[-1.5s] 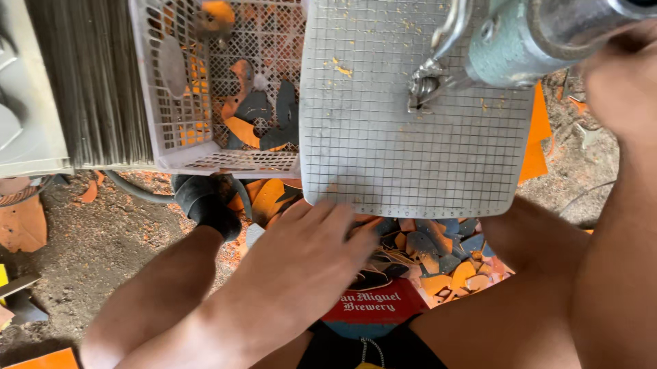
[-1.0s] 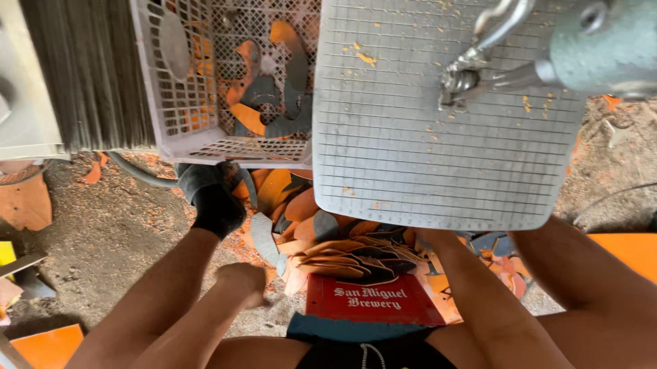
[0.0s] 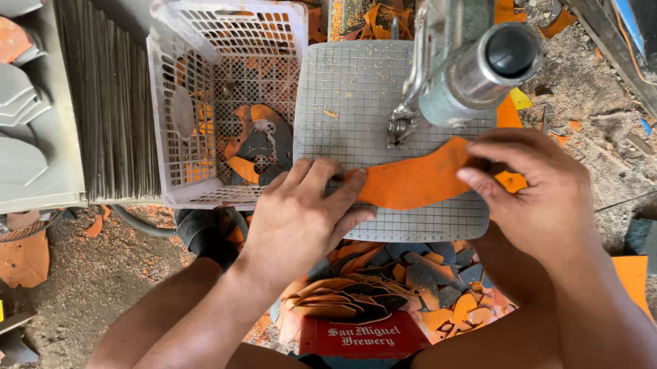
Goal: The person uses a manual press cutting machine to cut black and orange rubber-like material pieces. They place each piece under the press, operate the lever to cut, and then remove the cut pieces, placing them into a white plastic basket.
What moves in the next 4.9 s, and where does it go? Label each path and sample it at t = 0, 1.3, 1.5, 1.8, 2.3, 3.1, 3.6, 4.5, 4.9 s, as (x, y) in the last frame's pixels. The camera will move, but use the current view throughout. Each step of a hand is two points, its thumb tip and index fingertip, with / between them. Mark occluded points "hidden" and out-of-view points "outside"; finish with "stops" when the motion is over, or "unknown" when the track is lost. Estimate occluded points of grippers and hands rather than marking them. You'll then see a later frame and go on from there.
curved orange rubber piece: (413, 180) (408, 161) (405, 161) (405, 159) (404, 153) (398, 149) (401, 150) (395, 133) (400, 132)
left hand: (368, 218)/(361, 177) (378, 195)/(367, 180) (373, 189)/(365, 168) (366, 179)/(357, 157) (359, 165)/(347, 138) (354, 135)/(333, 108) (388, 195)/(360, 143) (385, 169)/(360, 115) (383, 156)/(365, 104)
right hand: (460, 183)/(471, 154) (449, 171)/(451, 134) (441, 180)/(453, 139) (434, 184)/(453, 146) (424, 186)/(453, 152) (400, 190)/(446, 169) (453, 198)/(449, 175) (407, 209)/(425, 179) (393, 206)/(415, 176)

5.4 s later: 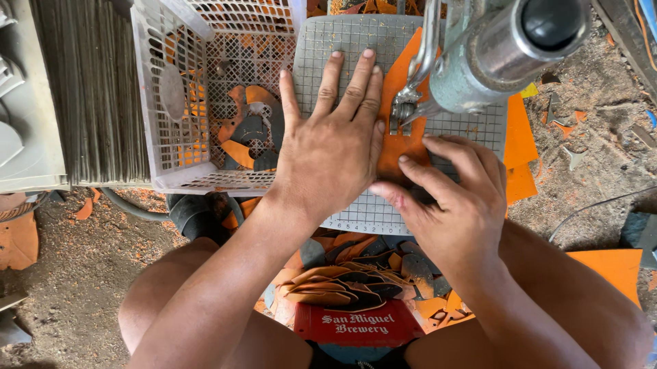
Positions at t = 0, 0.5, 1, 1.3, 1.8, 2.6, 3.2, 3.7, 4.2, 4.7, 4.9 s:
curved orange rubber piece: (402, 115) (399, 110) (396, 109) (396, 107) (397, 98) (398, 90) (399, 85) (398, 79) (398, 68) (347, 15) (296, 20)
left hand: (378, 123)/(370, 69) (422, 188)/(372, 141) (402, 183)/(368, 123) (395, 179)/(369, 120) (392, 170)/(373, 110) (385, 155)/(374, 88) (381, 143)/(376, 75) (380, 135)/(374, 65) (382, 115)/(395, 73) (337, 69)/(320, 46) (299, 56)/(266, 32)
right hand: (378, 193)/(406, 162) (433, 181)/(430, 151) (415, 177)/(423, 148) (412, 174)/(421, 145) (408, 166)/(421, 138) (409, 152)/(419, 129) (411, 146)/(417, 122) (415, 144)/(420, 122) (416, 142)/(423, 120) (434, 109)/(404, 67) (431, 99)/(415, 69)

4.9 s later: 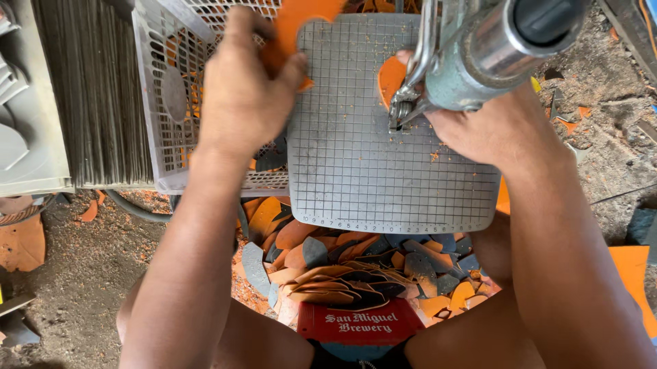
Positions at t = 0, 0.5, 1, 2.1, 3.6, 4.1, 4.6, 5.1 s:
curved orange rubber piece: (295, 21) (240, 145) stops
curved black rubber piece: hidden hidden hidden (418, 158) (411, 142) (405, 137) (402, 134) (408, 135)
left hand: (299, 57)/(265, 33) (170, 83)/(137, 55) (168, 152)/(159, 126) (379, 204)/(372, 171) (363, 170)/(360, 136) (350, 140)/(333, 99) (352, 112)/(325, 67) (382, 177)/(366, 146)
right hand: (431, 97)/(415, 67) (500, 81)/(509, 66) (375, 216)/(378, 211) (456, 186)/(454, 134) (437, 168)/(449, 122) (412, 172)/(446, 135) (398, 171)/(442, 143) (462, 189)/(453, 144)

